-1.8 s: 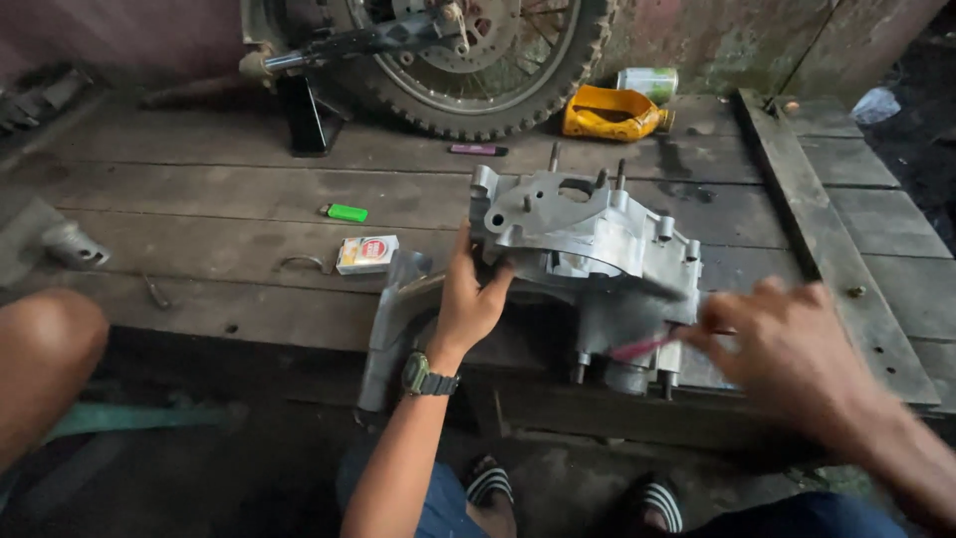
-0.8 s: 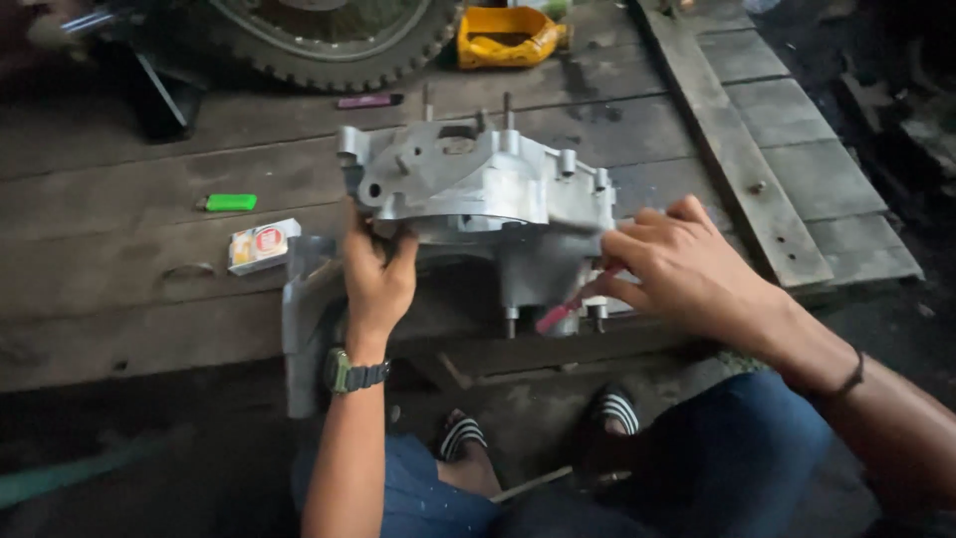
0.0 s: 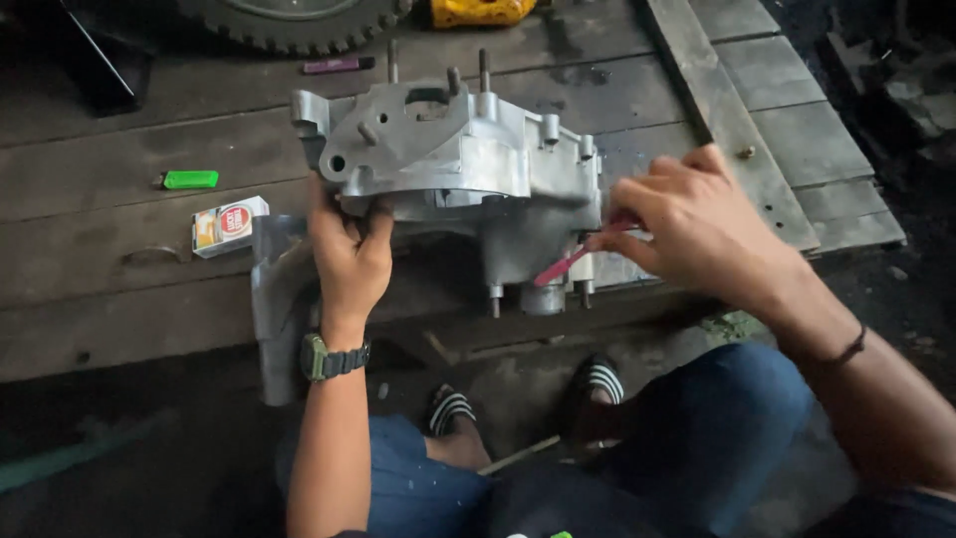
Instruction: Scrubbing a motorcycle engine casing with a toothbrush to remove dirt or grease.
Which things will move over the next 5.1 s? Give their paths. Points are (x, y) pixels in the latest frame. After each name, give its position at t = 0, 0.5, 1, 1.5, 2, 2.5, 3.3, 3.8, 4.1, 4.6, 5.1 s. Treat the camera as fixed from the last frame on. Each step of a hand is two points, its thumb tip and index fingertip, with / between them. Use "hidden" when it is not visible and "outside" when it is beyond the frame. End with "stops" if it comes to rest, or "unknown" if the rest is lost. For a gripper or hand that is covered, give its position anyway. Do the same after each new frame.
pink toothbrush: (589, 248) (589, 242) (592, 240) (574, 233) (565, 242) (580, 235) (593, 236) (572, 267) (565, 293) (531, 294) (574, 286)
right hand: (606, 227)/(629, 218) (603, 214)/(624, 198) (598, 231)/(612, 201) (590, 225)/(604, 197) (581, 221)/(610, 198) (592, 221)/(623, 201) (600, 245)/(611, 229) (613, 314)/(575, 261) (624, 356)/(575, 281) (595, 351)/(552, 277) (629, 357)/(591, 274)

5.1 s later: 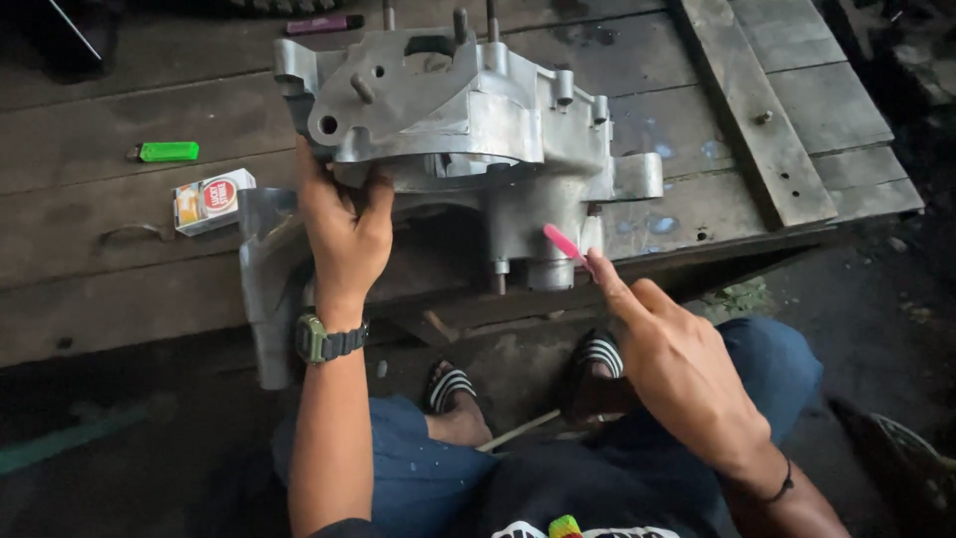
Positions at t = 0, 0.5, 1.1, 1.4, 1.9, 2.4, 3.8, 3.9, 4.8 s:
pink toothbrush: (583, 260) (623, 220) (631, 189) (622, 194) (622, 191) (582, 208) (586, 193) (563, 203) (576, 218)
right hand: (640, 333)/(601, 247) (652, 231)/(663, 220) (668, 183)/(685, 173) (651, 187)/(674, 175) (630, 187)/(676, 170) (608, 196)/(641, 177) (619, 175)/(660, 174) (577, 201)/(627, 191) (597, 212)/(641, 204)

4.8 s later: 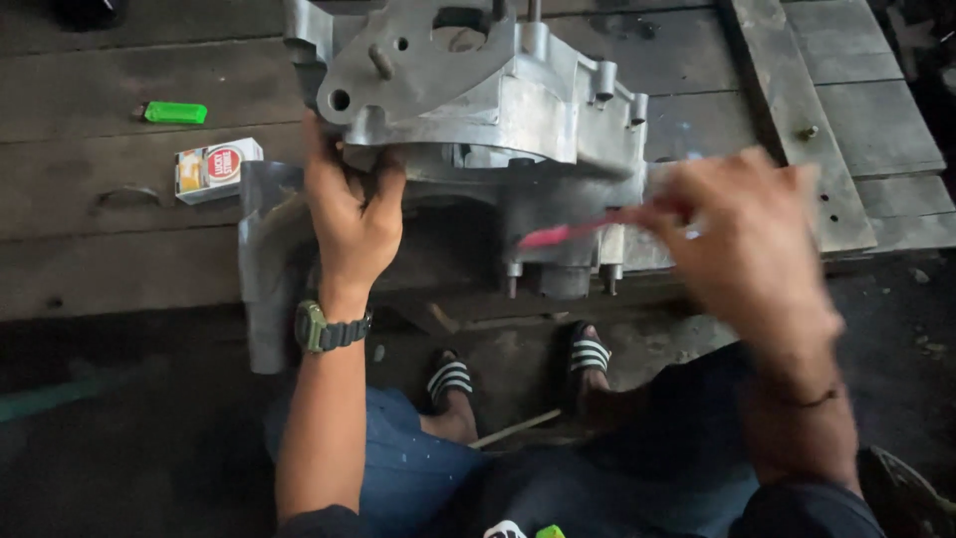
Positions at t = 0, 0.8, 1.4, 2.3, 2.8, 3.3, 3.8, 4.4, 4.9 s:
pink toothbrush: (600, 224) (610, 232) (608, 245) (623, 216) (604, 226) (655, 192) (633, 198) (640, 214) (609, 215)
left hand: (394, 150)/(359, 94) (392, 151)/(353, 90) (392, 147)/(359, 98) (395, 143)/(357, 92) (390, 151)/(355, 104) (398, 152)/(343, 93) (395, 149)/(342, 84) (404, 150)/(359, 97) (402, 147)/(365, 98)
right hand: (624, 220)/(673, 216) (644, 226)/(685, 216) (638, 237)/(682, 221) (646, 215)/(691, 205) (642, 212)/(687, 212) (672, 184)/(698, 183) (657, 194)/(677, 198) (667, 215)/(676, 199) (645, 209)/(664, 197)

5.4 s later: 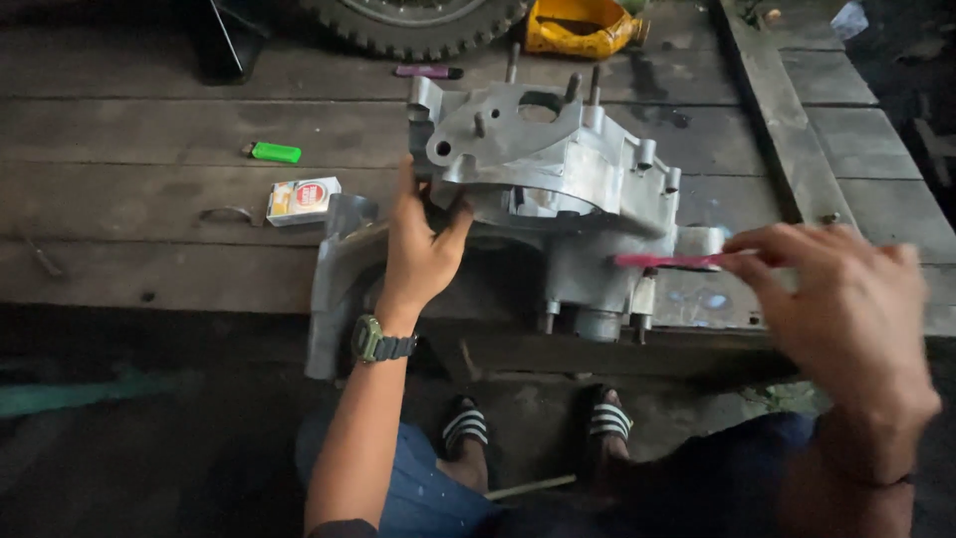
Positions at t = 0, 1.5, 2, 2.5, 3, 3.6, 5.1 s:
pink toothbrush: (687, 262) (669, 268) (633, 284) (674, 269) (635, 292) (652, 289) (595, 282)
right hand: (711, 266)/(720, 251) (686, 274)/(697, 268) (662, 285)/(677, 279) (671, 275)/(700, 260) (652, 295)/(676, 283) (659, 296)/(691, 284) (659, 362)/(611, 284)

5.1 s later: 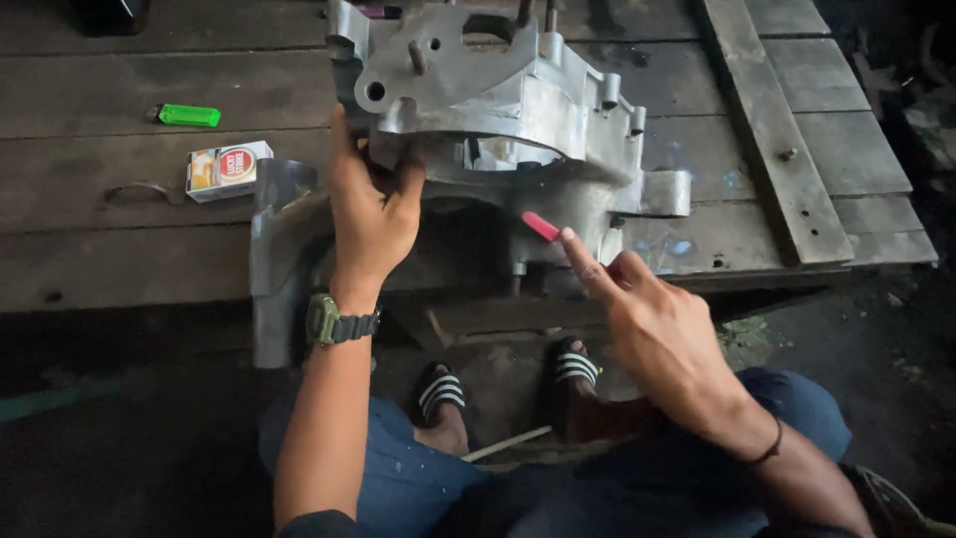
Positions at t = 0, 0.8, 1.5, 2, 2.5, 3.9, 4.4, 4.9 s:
pink toothbrush: (559, 236) (606, 253) (564, 223) (600, 238) (583, 225) (572, 255) (577, 246) (564, 246)
left hand: (418, 149)/(387, 106) (416, 152)/(379, 102) (418, 152)/(367, 98) (416, 152)/(380, 103) (417, 152)/(376, 96) (416, 154)/(380, 104) (417, 153)/(384, 105) (419, 158)/(368, 97)
right hand: (628, 314)/(576, 236) (675, 316)/(616, 249) (644, 290)/(584, 222) (677, 292)/(607, 228) (670, 278)/(602, 213) (645, 320)/(589, 247) (637, 322)/(576, 235) (633, 324)/(561, 234)

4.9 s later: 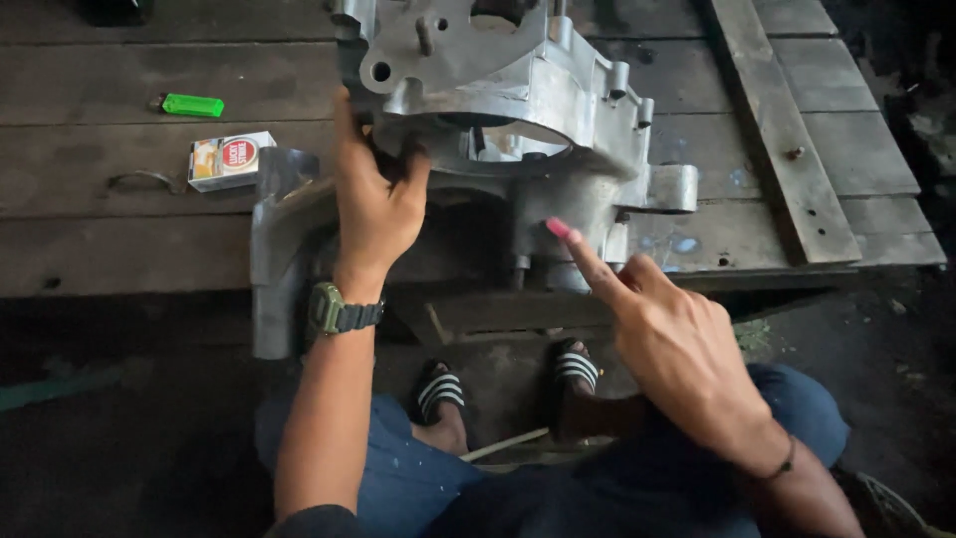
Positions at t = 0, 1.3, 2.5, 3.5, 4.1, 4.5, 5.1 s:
pink toothbrush: (566, 233) (537, 202) (556, 194) (565, 185) (574, 189) (564, 213) (568, 243)
left hand: (421, 141)/(370, 77) (417, 138)/(346, 77) (421, 138)/(350, 82) (420, 134)/(384, 85) (421, 140)/(367, 79) (420, 138)/(383, 87) (423, 135)/(384, 82)
right hand: (635, 313)/(564, 220) (604, 289)/(547, 199) (614, 278)/(564, 186) (615, 269)/(570, 179) (616, 266)/(580, 187) (610, 315)/(564, 211) (618, 331)/(562, 224)

